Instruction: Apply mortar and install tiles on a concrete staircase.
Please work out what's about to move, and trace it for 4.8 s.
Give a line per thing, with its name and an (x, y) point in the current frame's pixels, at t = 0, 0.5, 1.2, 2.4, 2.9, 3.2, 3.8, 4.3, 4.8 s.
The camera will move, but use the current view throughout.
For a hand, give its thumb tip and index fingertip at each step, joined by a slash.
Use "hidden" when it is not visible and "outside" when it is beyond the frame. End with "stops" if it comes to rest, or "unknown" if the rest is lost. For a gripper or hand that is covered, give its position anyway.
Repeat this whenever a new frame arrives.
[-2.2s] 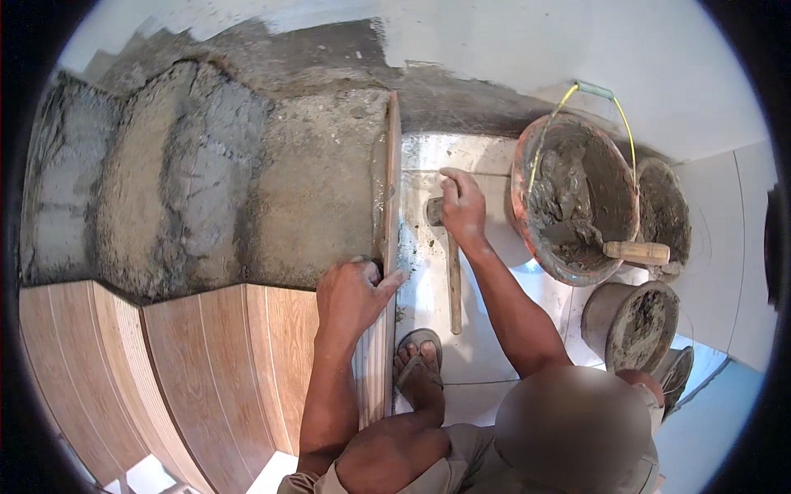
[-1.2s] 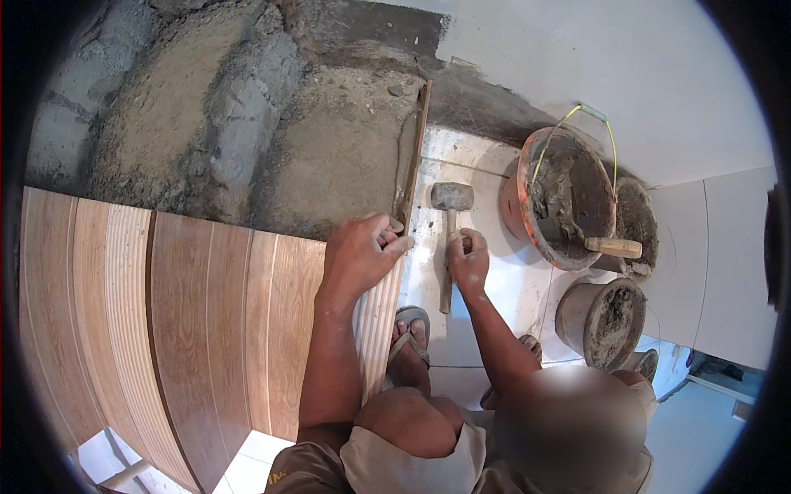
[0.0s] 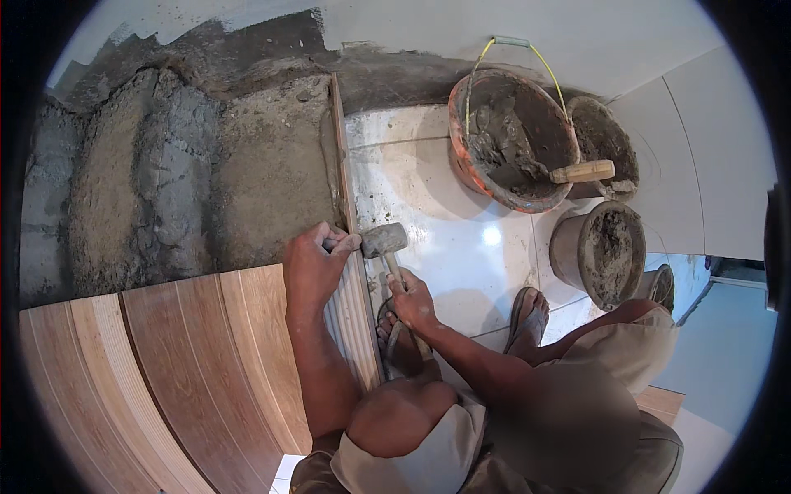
rubber mallet with wooden handle: (395, 274) (396, 274) (395, 274) (401, 270) (401, 267) (414, 255) (400, 260) (423, 248) (402, 245)
left hand: (355, 241)/(337, 244) (355, 240)/(336, 246) (352, 240)/(335, 243) (360, 240)/(341, 243) (360, 241)/(342, 244) (348, 228)/(332, 240) (351, 243)/(336, 241) (305, 220)/(312, 227) (295, 233)/(273, 227)
right hand: (390, 276)/(390, 275) (390, 280)/(394, 271) (389, 279)/(392, 270) (394, 276)/(392, 274) (393, 274)/(392, 273) (407, 258)/(406, 256) (396, 264)/(397, 257) (425, 242)/(436, 224) (406, 245)/(402, 229)

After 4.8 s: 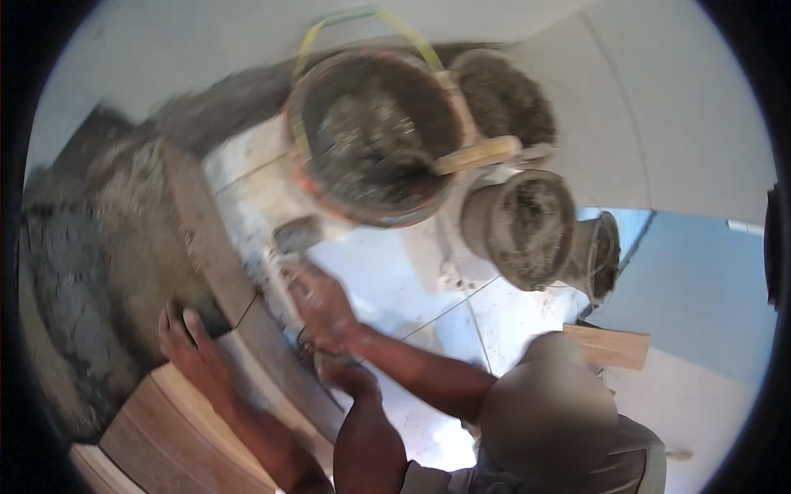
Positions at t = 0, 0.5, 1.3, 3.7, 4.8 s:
long yellow spirit level: hidden (644, 450) (644, 450) hidden (354, 397)
left hand: (191, 310)/(175, 303) (232, 338)/(188, 320) (476, 220)/(449, 177) (451, 409)/(434, 385) (406, 461)/(405, 463)
right hand: (299, 281)/(292, 263) (520, 297)/(509, 272) (560, 331)/(562, 320) unknown

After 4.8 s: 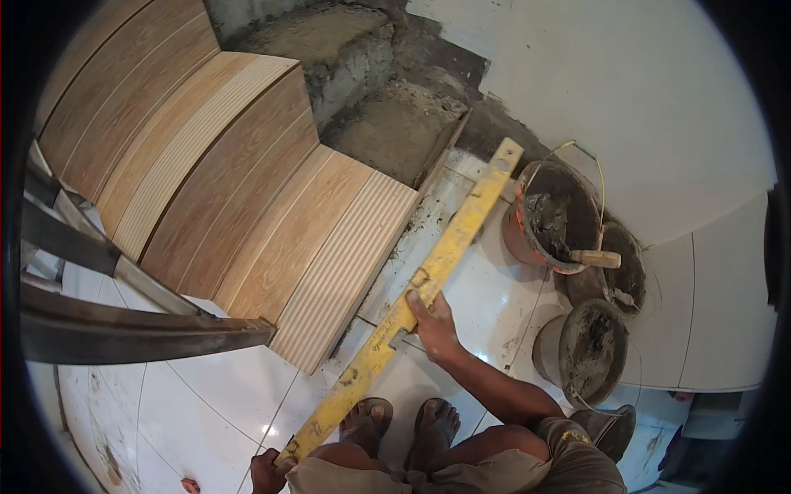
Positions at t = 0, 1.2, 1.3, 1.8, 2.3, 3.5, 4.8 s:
long yellow spirit level: (402, 315) (391, 268) (389, 269) (385, 266) (397, 255) (400, 249) (405, 249)
left hand: (288, 458)/(282, 460) (299, 435)/(292, 441) (302, 433)/(293, 440) (340, 413)/(311, 395) (343, 398)/(318, 384) (336, 396)/(314, 383) (335, 395)/(313, 382)
right hand: (413, 291)/(412, 284) (403, 239)/(400, 238) (405, 239)/(400, 237) (408, 239)/(402, 238) (401, 245)/(397, 246) (434, 283)/(449, 276) (402, 235)/(395, 242)

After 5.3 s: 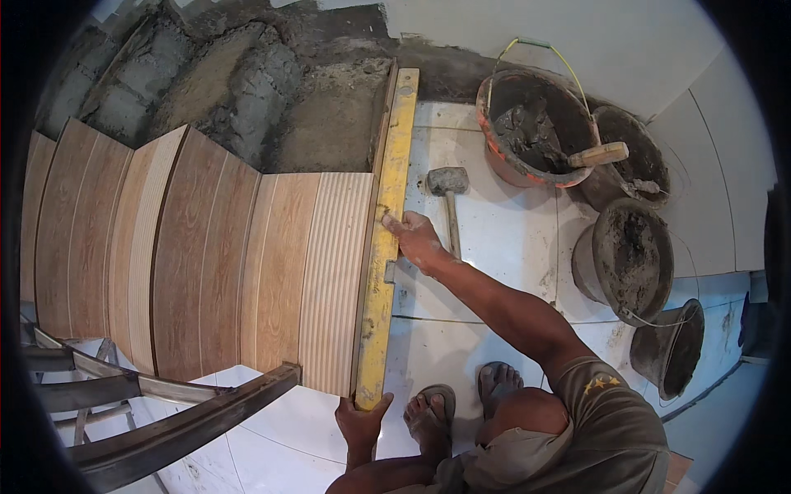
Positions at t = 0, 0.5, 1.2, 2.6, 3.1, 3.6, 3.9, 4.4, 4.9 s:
long yellow spirit level: (384, 237) (396, 252) (391, 352) (268, 451) (259, 362) (254, 321) (252, 306) (253, 295) (258, 267)
left hand: (388, 398)/(364, 393) (399, 413)/(370, 405) (378, 441)/(349, 424) outside/(262, 488) (287, 435)/(259, 425) (270, 386)/(255, 377) (271, 400)/(250, 387) (272, 419)/(250, 417) (270, 406)/(252, 401)
right hand: (382, 218)/(384, 227) (397, 235)/(400, 240) (398, 346)/(385, 335) (311, 299)/(317, 285) (303, 284)/(305, 267) (285, 302)/(263, 270) (276, 299)/(261, 259) (271, 283)/(262, 232) (271, 255)/(271, 202)

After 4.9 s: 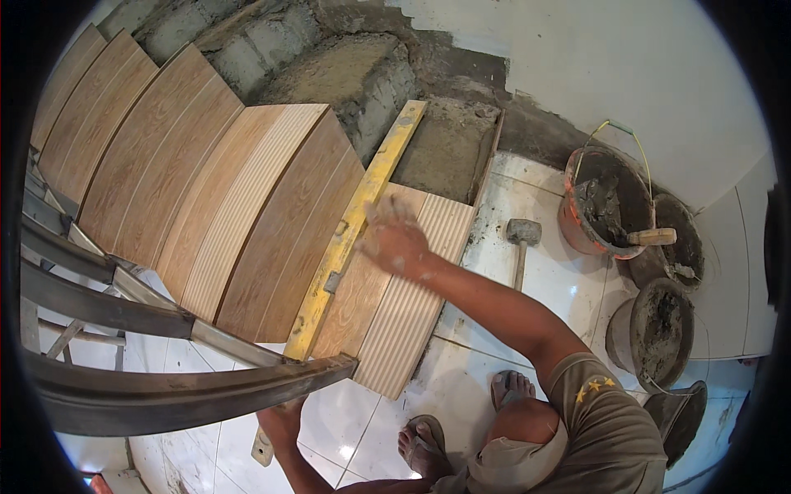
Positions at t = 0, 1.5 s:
left hand: (301, 390)/(284, 380) (313, 374)/(292, 367)
right hand: (357, 249)/(371, 201) (361, 239)/(376, 180)

